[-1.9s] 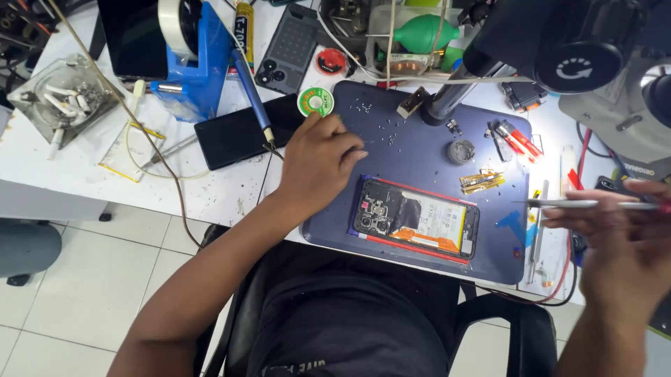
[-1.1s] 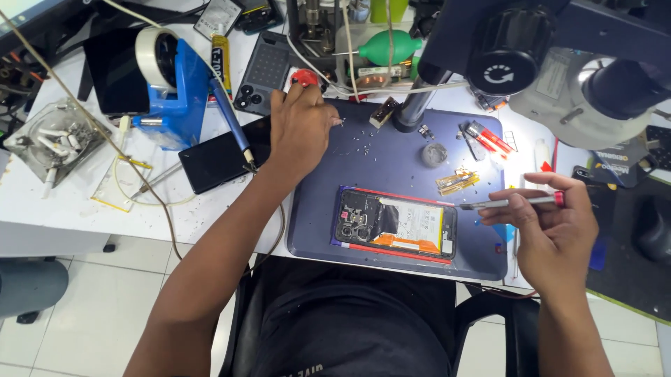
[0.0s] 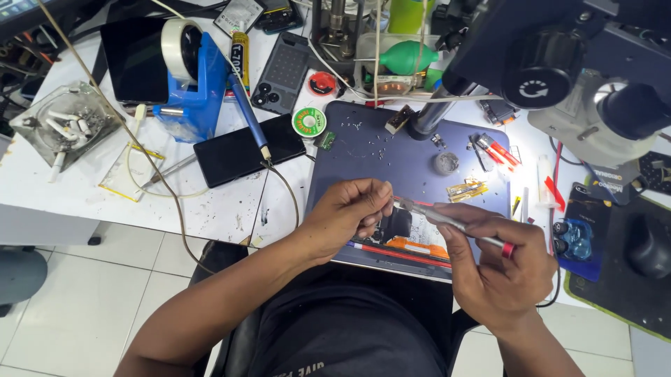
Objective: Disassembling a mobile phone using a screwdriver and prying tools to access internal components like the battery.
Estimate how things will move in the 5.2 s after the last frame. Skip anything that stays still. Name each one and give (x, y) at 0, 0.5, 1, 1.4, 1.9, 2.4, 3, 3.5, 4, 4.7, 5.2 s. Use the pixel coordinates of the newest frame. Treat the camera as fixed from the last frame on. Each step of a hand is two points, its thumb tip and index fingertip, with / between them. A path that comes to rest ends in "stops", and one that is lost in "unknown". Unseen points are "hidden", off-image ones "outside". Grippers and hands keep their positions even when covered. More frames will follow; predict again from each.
silver precision screwdriver with red cap: (455, 224) (454, 225) (437, 207) (403, 202) (398, 202) (433, 202) (477, 202) (472, 236) (468, 236) (413, 229) (416, 224)
left hand: (390, 186)/(391, 209) (389, 186)/(391, 204) (385, 197)/(395, 181) (373, 210)/(372, 219) (350, 151)/(352, 155) (344, 123)/(340, 126) (353, 139)/(336, 147) (396, 200)/(397, 213) (397, 201)/(399, 213) (376, 193)/(379, 192) (346, 156)/(344, 152)
right hand: (449, 224)/(476, 232) (444, 223)/(487, 290) (431, 212)/(443, 201) (404, 209)/(400, 200) (412, 199)/(391, 169) (391, 193)/(388, 161) (463, 202)/(484, 200) (469, 233)/(493, 240) (466, 232)/(490, 240) (416, 234)/(422, 229) (383, 222)/(394, 200)

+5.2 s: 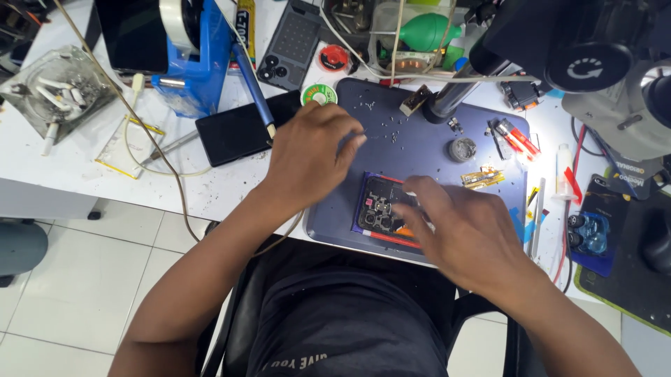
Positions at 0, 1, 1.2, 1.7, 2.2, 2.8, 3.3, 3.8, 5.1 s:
silver precision screwdriver with red cap: (434, 214) (441, 205) (533, 199) (513, 230) (501, 229) (440, 192) (392, 181) hidden (497, 198)
left hand: (361, 138)/(359, 133) (361, 94)/(354, 112) (409, 165)/(401, 171) (424, 182)/(422, 206) (424, 183)/(423, 207) (394, 145)/(397, 156) (364, 132)/(359, 141) (355, 104)/(349, 109) (361, 104)/(359, 107)
right hand: (399, 210)/(411, 187) (422, 211)/(426, 204) (514, 193)/(551, 193) (496, 221)/(537, 233) (484, 223)/(523, 233) (427, 195)/(434, 186) (390, 187)/(391, 181) (388, 174)/(375, 149) (504, 190)/(503, 183)

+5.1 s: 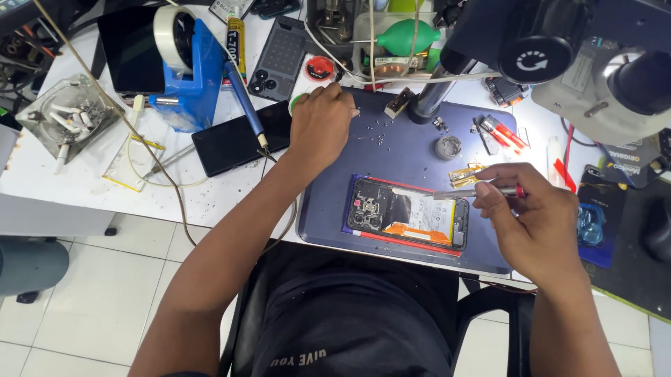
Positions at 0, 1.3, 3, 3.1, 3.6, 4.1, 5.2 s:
silver precision screwdriver with red cap: (477, 194) (441, 201) (467, 198) (473, 196) (447, 192) (396, 175) (382, 176)
left hand: (349, 111)/(347, 114) (392, 148)/(384, 177) (394, 161)/(398, 176) (397, 165)/(397, 181) (390, 189)/(391, 169) (373, 209)/(371, 167) (343, 109)/(336, 126)
right hand: (482, 185)/(482, 179) (434, 204)/(456, 206) (456, 189)/(482, 196) (462, 187)/(487, 189) (436, 191)/(448, 185) (380, 174)/(397, 164) (382, 151)/(377, 137)

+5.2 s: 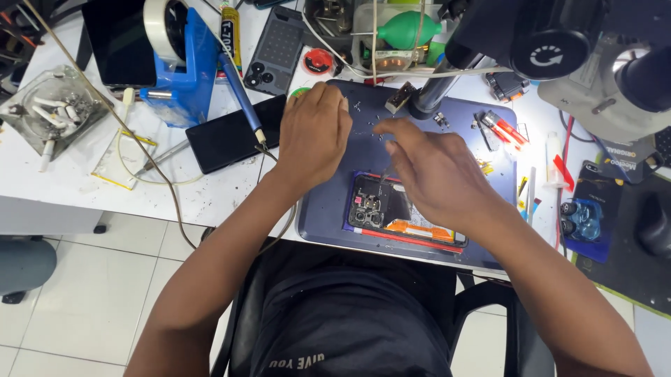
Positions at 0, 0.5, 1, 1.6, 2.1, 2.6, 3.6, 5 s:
silver precision screwdriver with red cap: (386, 173) (449, 198) (440, 200) (413, 208) hidden hidden (447, 202) (448, 205)
left hand: (345, 104)/(337, 121) (373, 162)/(379, 183) (377, 166)/(381, 189) (353, 155)/(368, 159) (343, 130)/(340, 136) (347, 94)/(344, 100) (358, 135)/(369, 147) (388, 164)/(389, 184)
right hand: (386, 147)/(380, 133) (437, 196)/(472, 203) (428, 199)/(457, 201) (398, 214)/(405, 208) (367, 217)/(388, 198) (370, 206)/(365, 184) (437, 198)/(468, 198) (442, 198)/(471, 206)

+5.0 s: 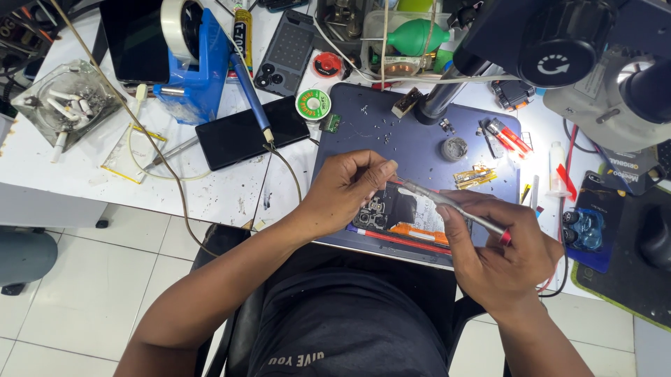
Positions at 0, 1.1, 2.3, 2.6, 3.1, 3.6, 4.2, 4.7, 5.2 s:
silver precision screwdriver with red cap: (451, 207) (391, 203) hidden hidden (457, 185) (485, 186) (468, 192) (466, 196) (415, 222)
left hand: (393, 165)/(393, 186) (369, 154)/(383, 166) (356, 109)/(355, 107) (359, 110)/(356, 115) (361, 100)/(352, 112) (392, 142)/(395, 161) (401, 157)/(399, 175) (404, 164)/(403, 182) (389, 210)/(391, 188)
right hand: (445, 201)/(474, 210) (386, 211)/(388, 211) (365, 195)/(361, 179) (368, 195)/(358, 181) (460, 179)/(468, 183) (471, 186)/(496, 183) (458, 189)/(483, 190) (450, 193)/(479, 194) (424, 235)/(420, 229)

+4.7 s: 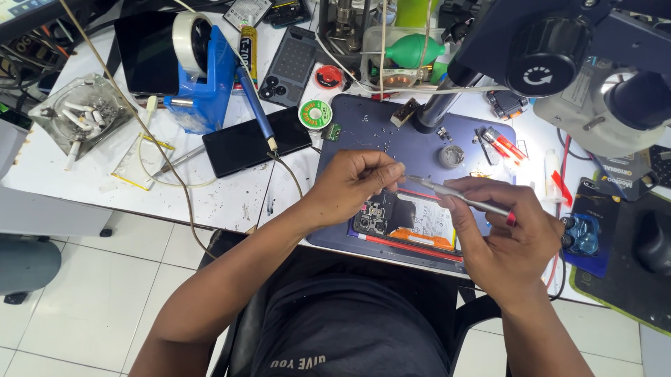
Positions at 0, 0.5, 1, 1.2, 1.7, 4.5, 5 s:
silver precision screwdriver with red cap: (461, 199) (414, 225) (391, 221) hidden hidden (472, 196) (411, 212)
left hand: (402, 169)/(402, 186) (388, 215)/(390, 193) (382, 200)/(389, 198) (360, 144)/(358, 137) (376, 132)/(375, 135) (397, 174)/(405, 168) (358, 223)/(393, 216)
right hand: (446, 196)/(474, 197) (422, 237)/(418, 231) (399, 220)/(373, 201) (408, 229)/(394, 198) (385, 238)/(391, 206) (469, 192)/(486, 187) (401, 219)/(404, 218)

